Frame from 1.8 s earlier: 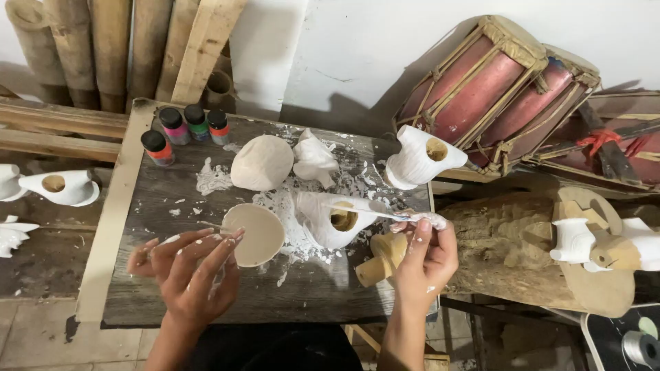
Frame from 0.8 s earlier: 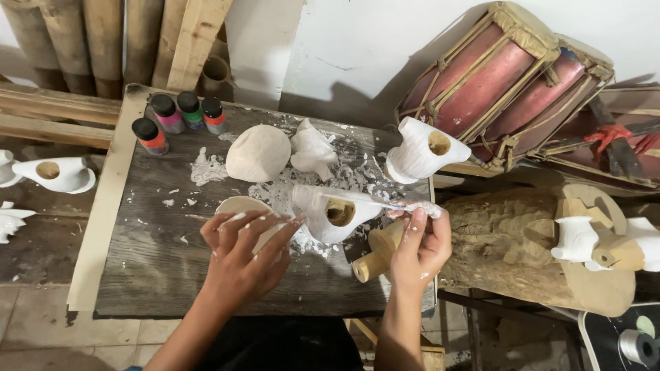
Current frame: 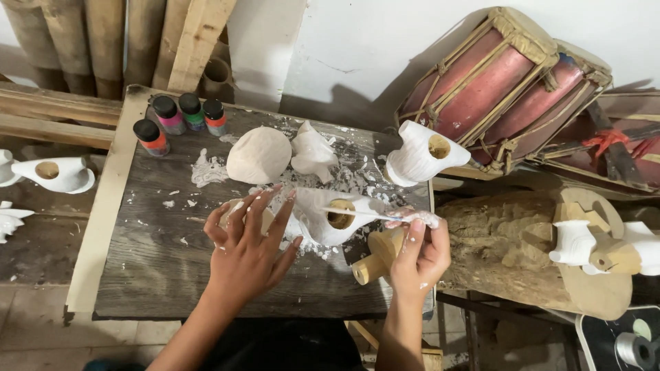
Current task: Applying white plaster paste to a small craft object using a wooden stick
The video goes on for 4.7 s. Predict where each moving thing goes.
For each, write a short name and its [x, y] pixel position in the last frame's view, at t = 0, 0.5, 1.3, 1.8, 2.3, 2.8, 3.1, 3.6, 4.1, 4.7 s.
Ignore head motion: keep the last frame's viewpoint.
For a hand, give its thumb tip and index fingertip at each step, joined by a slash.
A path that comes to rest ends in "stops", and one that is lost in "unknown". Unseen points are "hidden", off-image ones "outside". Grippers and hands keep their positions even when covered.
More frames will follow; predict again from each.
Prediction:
thin plaster-coated wooden stick: [379, 216] [373, 199] [377, 206] [375, 218] [374, 227] [375, 219] [370, 225] [367, 204] [369, 220] [362, 225]
right hand: [427, 221]/[414, 220] [422, 205]/[411, 202] [421, 217]/[410, 214] [420, 226]/[408, 223] [412, 235]/[398, 225] [408, 233]/[402, 227] [407, 239]/[399, 230] [400, 215]/[392, 210] [408, 231]/[400, 223] [397, 234]/[388, 230]

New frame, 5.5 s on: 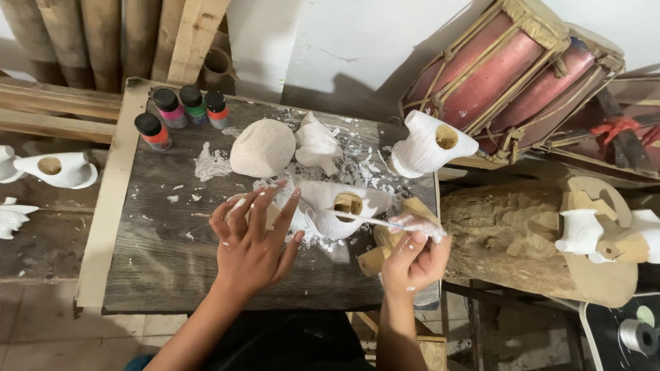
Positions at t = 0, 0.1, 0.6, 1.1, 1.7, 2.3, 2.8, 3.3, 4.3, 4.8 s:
thin plaster-coated wooden stick: [384, 224] [389, 212] [393, 235] [386, 197] [387, 228] [383, 221] [379, 195] [389, 223] [404, 202] [416, 210]
right hand: [424, 235]/[414, 225] [428, 225]/[419, 218] [436, 251]/[424, 249] [430, 215]/[419, 213] [426, 240]/[416, 234] [422, 229]/[413, 221] [414, 205]/[407, 200] [429, 234]/[417, 225] [443, 214]/[430, 212] [456, 226]/[444, 221]

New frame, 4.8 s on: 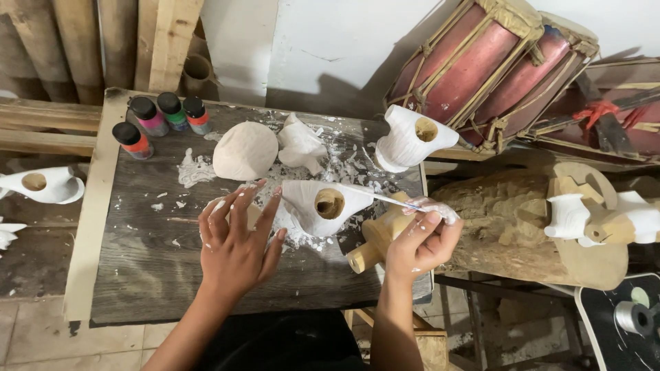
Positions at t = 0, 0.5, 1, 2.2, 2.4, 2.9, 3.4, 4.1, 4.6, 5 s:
thin plaster-coated wooden stick: [398, 203] [399, 203] [376, 206] [364, 218] [369, 202] [365, 226] [367, 231] [379, 229] [374, 231] [370, 207]
right hand: [437, 217]/[426, 213] [440, 219]/[431, 215] [420, 218]/[408, 215] [409, 223]/[394, 220] [407, 210]/[397, 206] [409, 230]/[394, 226] [405, 237]/[395, 228] [422, 240]/[412, 236] [413, 230]/[402, 223] [407, 219]/[397, 214]

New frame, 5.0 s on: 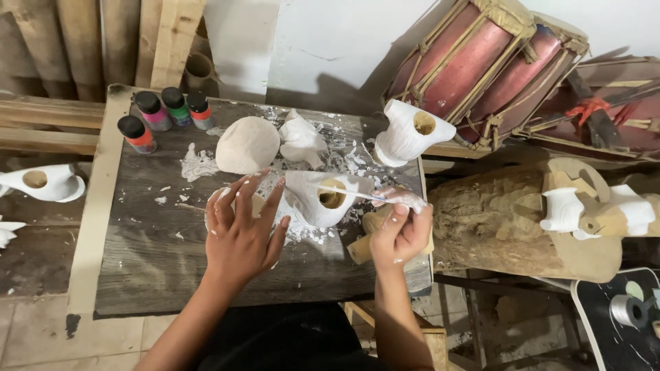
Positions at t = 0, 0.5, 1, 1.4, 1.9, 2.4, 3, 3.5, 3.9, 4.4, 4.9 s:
thin plaster-coated wooden stick: [371, 197] [374, 229] [379, 230] [380, 224] [371, 237] [355, 241] [370, 238] [383, 217] [372, 231] [375, 220] [349, 241]
right hand: [408, 207]/[398, 203] [409, 244]/[400, 241] [419, 249]/[409, 248] [418, 242]/[409, 239] [400, 249]/[390, 246] [387, 258]/[379, 254] [404, 251]/[395, 248] [425, 241]/[419, 236] [405, 245]/[397, 243] [408, 235]/[401, 230] [376, 258]/[368, 254]

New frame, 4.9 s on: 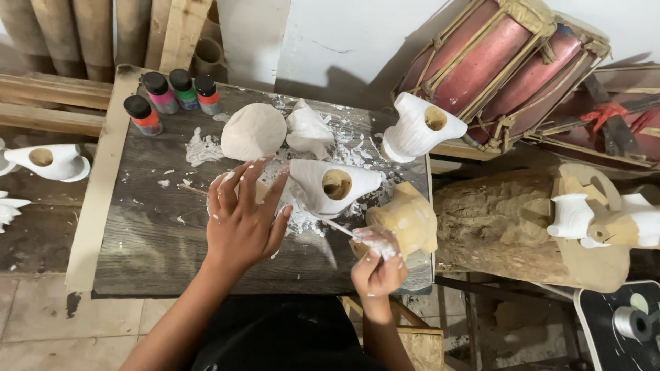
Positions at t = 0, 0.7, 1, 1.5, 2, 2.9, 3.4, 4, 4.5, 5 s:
thin plaster-coated wooden stick: [354, 235] [359, 211] [359, 209] [362, 180] [376, 176] [386, 226] [388, 235] [381, 230] [378, 234] [374, 219]
left hand: [289, 206]/[286, 173] [290, 207]/[287, 175] [289, 207]/[286, 174] [291, 207]/[287, 175] [292, 207]/[287, 173] [289, 205]/[286, 173] [287, 204]/[283, 174] [288, 202]/[284, 172] [288, 201]/[284, 171] [257, 250]/[279, 200]
right hand: [379, 254]/[372, 249] [392, 229]/[383, 222] [397, 230]/[390, 226] [401, 196]/[395, 193] [419, 190]/[408, 186] [424, 242]/[414, 241] [425, 256]/[417, 251] [414, 246]/[406, 242] [410, 248]/[400, 245] [421, 240]/[412, 236]

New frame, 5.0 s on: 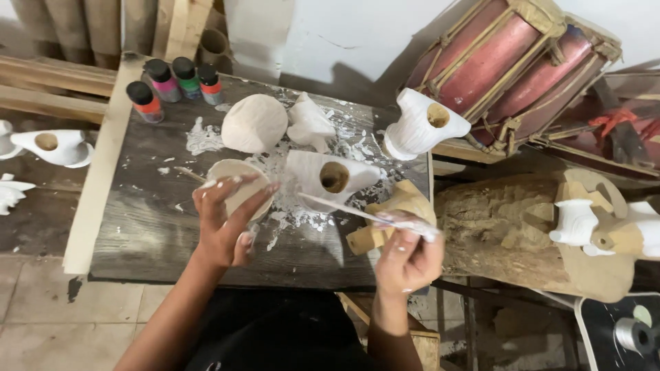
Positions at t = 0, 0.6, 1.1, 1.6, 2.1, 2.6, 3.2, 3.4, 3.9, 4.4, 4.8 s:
thin plaster-coated wooden stick: [369, 215] [261, 204] [285, 199] [390, 221] [383, 229] [391, 226] [385, 224] [396, 218] [392, 215] [369, 225] [386, 226]
left hand: [248, 240]/[273, 191] [214, 263]/[230, 219] [206, 257]/[229, 215] [257, 263]/[280, 227] [287, 217]/[301, 180] [284, 212]/[298, 174] [284, 210]/[298, 172] stops
right hand: [416, 238]/[407, 234] [251, 207]/[247, 205] [318, 201]/[308, 196] [435, 235]/[427, 231] [423, 240]/[414, 238] [430, 239]/[422, 235] [421, 235]/[412, 232] [439, 235]/[429, 233] [432, 226]/[424, 223] [403, 240]/[397, 235] [417, 245]/[409, 241]

